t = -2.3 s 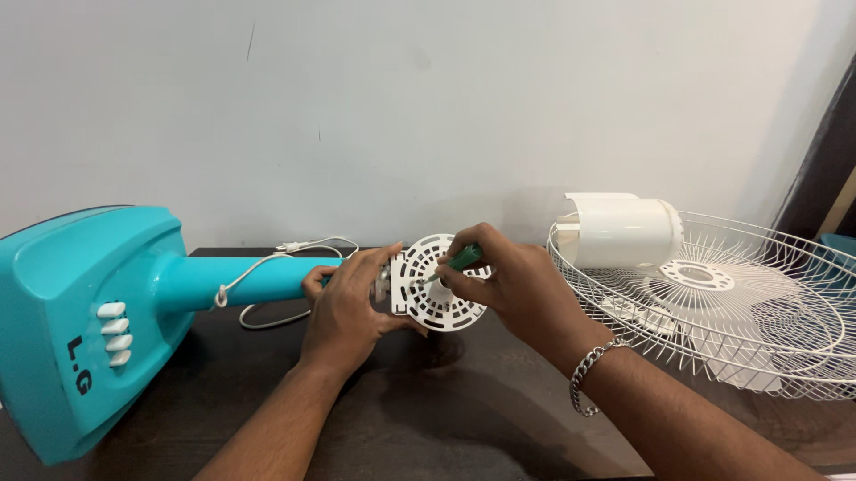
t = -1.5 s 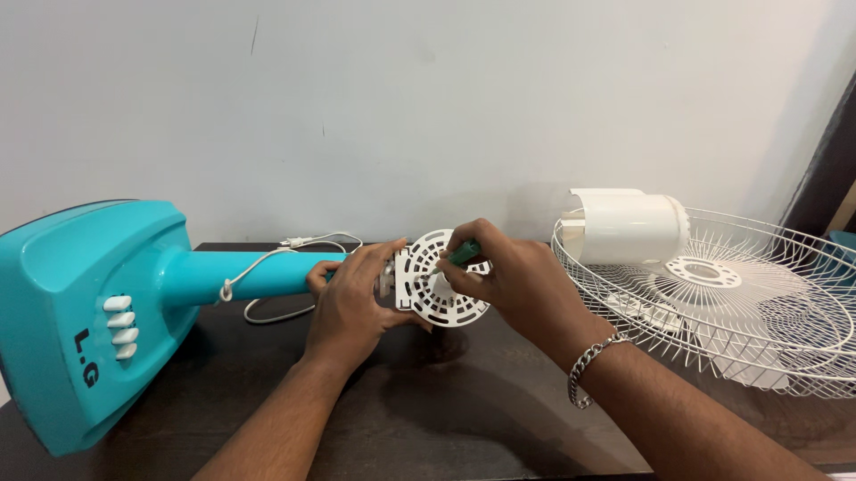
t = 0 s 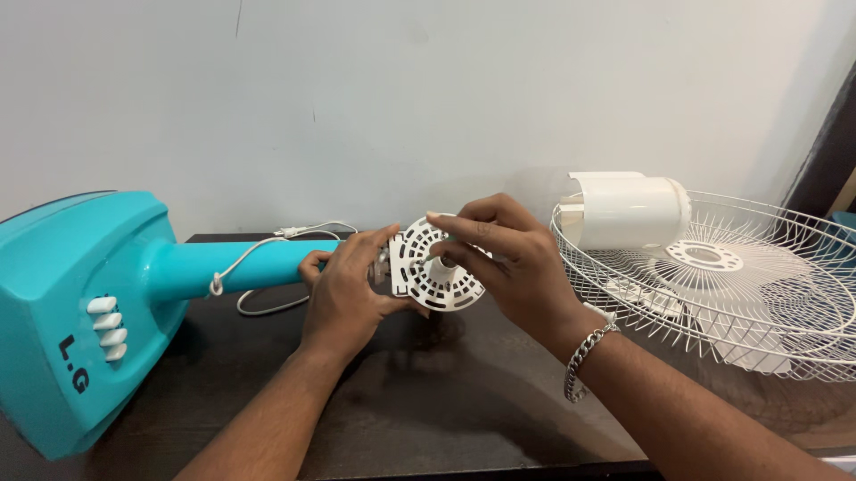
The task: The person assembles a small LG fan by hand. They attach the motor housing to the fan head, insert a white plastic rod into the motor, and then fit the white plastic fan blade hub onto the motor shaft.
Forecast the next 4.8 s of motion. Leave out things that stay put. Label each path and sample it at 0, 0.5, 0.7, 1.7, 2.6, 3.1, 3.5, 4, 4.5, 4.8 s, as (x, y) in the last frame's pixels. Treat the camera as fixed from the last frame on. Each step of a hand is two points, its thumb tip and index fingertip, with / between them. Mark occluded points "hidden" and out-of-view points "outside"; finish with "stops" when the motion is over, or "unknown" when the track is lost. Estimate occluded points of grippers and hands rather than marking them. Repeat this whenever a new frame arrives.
right hand: (442, 254)/(429, 214) (453, 254)/(435, 201) (447, 255)/(427, 208) (434, 258)/(416, 224) (437, 268)/(426, 241) (441, 262)/(430, 234) (446, 258)/(427, 230) (459, 242)/(442, 217) (434, 265)/(423, 237) (431, 264)/(417, 234)

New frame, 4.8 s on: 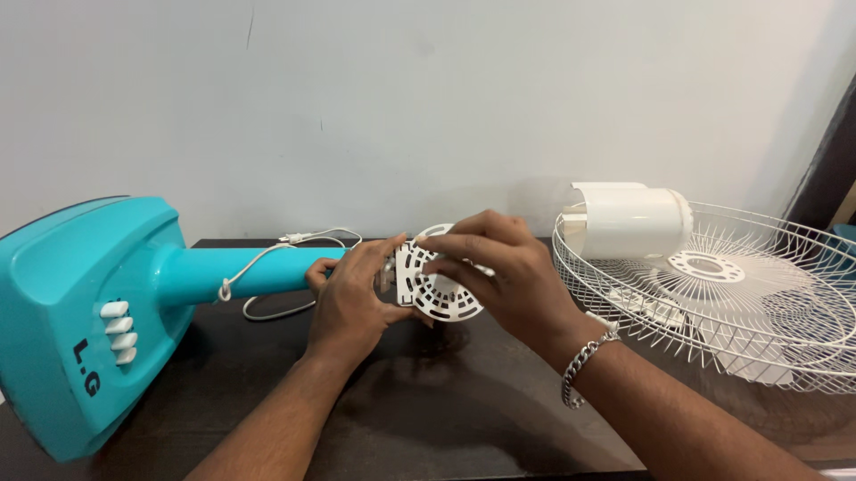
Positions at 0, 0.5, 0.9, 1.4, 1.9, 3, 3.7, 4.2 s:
green screwdriver: hidden hidden (434, 271) (444, 255) (445, 272) hidden hidden hidden
teal LG fan base with neck: (144, 291) (141, 290) (145, 290) (141, 291) (142, 291) (161, 279) (168, 275) (187, 245)
fan motor with white slotted plate: (441, 278) (441, 279) (440, 282) (443, 279) (443, 278) (450, 294) (450, 297) (430, 302)
left hand: (428, 315)/(402, 237) (427, 315)/(403, 237) (425, 315)/(403, 238) (430, 321)/(402, 239) (426, 316)/(402, 238) (387, 282)/(375, 249) (300, 251)/(315, 278) (307, 240)/(323, 260)
right hand: (439, 272)/(425, 243) (432, 264)/(423, 245) (436, 284)/(421, 250) (439, 275)/(440, 241) (436, 288)/(463, 261) (510, 289)/(516, 280) (475, 298)/(488, 272) (459, 323)/(466, 297)

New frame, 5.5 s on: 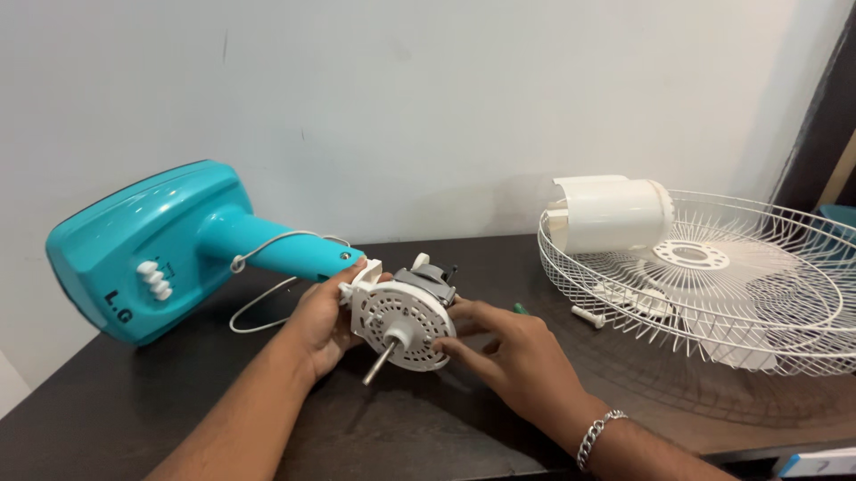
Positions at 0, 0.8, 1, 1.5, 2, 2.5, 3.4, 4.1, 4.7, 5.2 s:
green screwdriver: (520, 310) (520, 310) (520, 310) (520, 310) (520, 310) (538, 316) (573, 327) (577, 327) (567, 338) (596, 343)
teal LG fan base with neck: (194, 243) (204, 247) (219, 240) (238, 236) stops
fan motor with white slotted plate: (408, 314) (457, 306) (458, 304) (452, 308) (444, 303) (435, 320) (435, 335) (435, 318) (432, 321) (432, 313)
white plastic rod: (588, 317) (588, 317) (588, 317) (588, 317) (588, 317) (588, 317) (588, 317) (588, 317) (525, 334) (485, 360)
left hand: (360, 258)/(388, 276) (341, 252)/(364, 272) (354, 262)/(378, 288) (366, 258)/(357, 314) (455, 311)/(444, 315) (426, 317)/(414, 283) (397, 383)/(428, 268) (433, 340)/(408, 276) (431, 345)/(407, 281) (432, 333)/(410, 265)
right hand: (444, 347)/(447, 312) (486, 306)/(484, 281) (485, 304)/(488, 286) (466, 325)/(480, 312) (447, 361)/(458, 325) (460, 362)/(472, 337) (560, 340)/(560, 335) (592, 361)/(600, 349) (551, 355)/(571, 321) (470, 389)/(484, 354)

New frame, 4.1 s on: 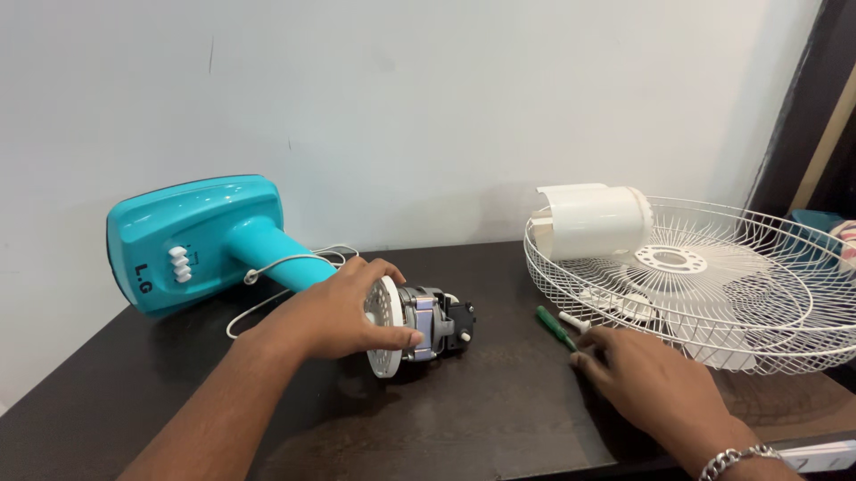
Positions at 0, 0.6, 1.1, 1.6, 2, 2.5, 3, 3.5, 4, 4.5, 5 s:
green screwdriver: (558, 329) (547, 340) (568, 343) stops
fan motor with white slotted plate: (420, 323) (417, 326) (418, 318) (416, 331) (416, 318) (402, 321) (405, 325) stops
white plastic rod: (574, 322) (509, 336) (468, 364) (488, 342) (487, 343) (484, 312) (467, 299) (461, 304) (456, 301) (468, 328) hidden
left hand: (419, 345)/(393, 282) (417, 350)/(392, 286) (417, 338)/(396, 270) (444, 342)/(442, 278) (465, 312)/(445, 290) (444, 299)/(410, 292) (444, 294)/(409, 288) (444, 290)/(400, 269) (446, 290)/(393, 257) stops
right hand: (576, 361)/(584, 350) (536, 357)/(555, 323) (456, 393)/(470, 358) (492, 361)/(497, 350) (493, 355)/(494, 342) (486, 324)/(492, 318) (477, 302)/(481, 309) (474, 307)/(479, 312) (470, 301)/(478, 313) (473, 300)/(479, 294) (445, 340)/(448, 317)

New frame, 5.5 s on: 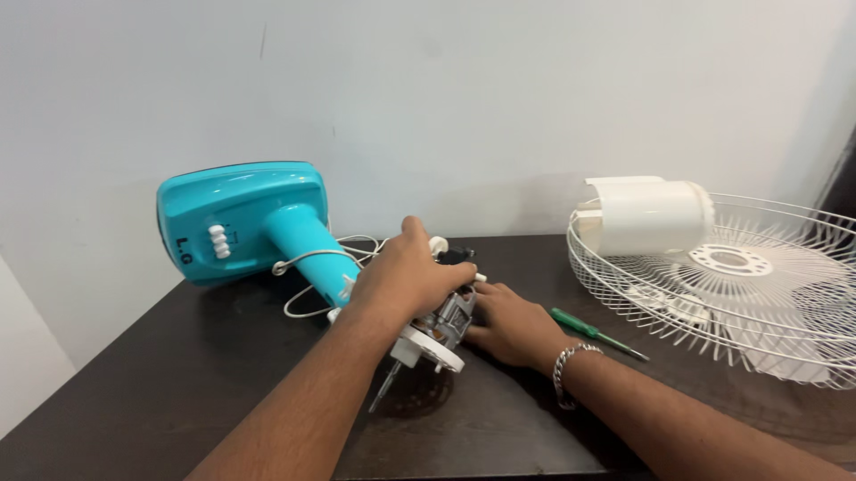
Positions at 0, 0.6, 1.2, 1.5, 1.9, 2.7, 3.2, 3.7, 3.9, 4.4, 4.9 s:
fan motor with white slotted plate: (440, 321) (434, 303) (438, 298) (446, 298) (449, 302) (455, 304) stops
left hand: (468, 273)/(415, 243) (467, 261)/(421, 242) (467, 250)/(424, 236) (479, 252)/(435, 235) (484, 256)/(441, 236) (485, 259)/(444, 240) stops
right hand: (462, 330)/(463, 296) (510, 261)/(503, 268) (511, 270)/(508, 277) (503, 270)/(505, 274) (511, 272)/(515, 277) (501, 283)/(508, 265) (515, 265)/(492, 263) (508, 290)/(509, 277) (498, 289)/(521, 262) (525, 270)/(518, 287) (521, 269)/(511, 285)

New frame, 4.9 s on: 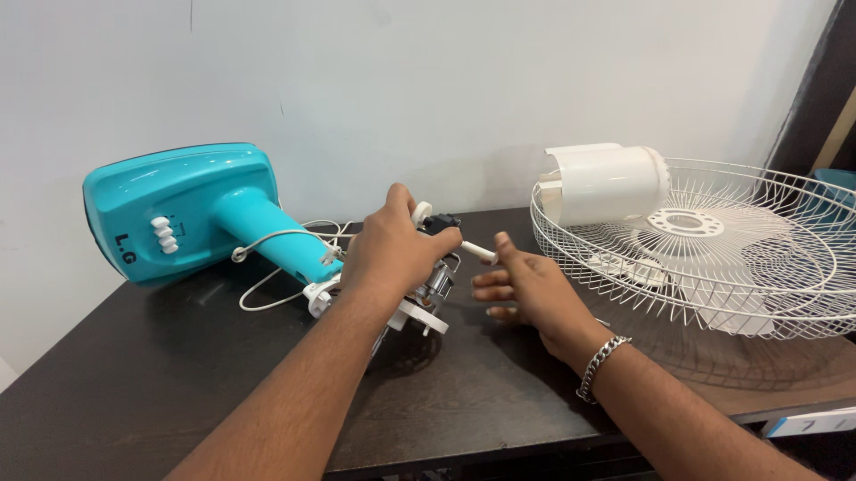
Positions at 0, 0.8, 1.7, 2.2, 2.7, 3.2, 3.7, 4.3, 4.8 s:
right hand: (493, 246)/(484, 264) (490, 254)/(493, 247) (491, 250)/(481, 258) (484, 260)/(482, 240) (491, 253)/(489, 245) (494, 251)/(483, 257) (496, 247)/(484, 258) (484, 265)/(480, 254) (493, 247)/(480, 260)

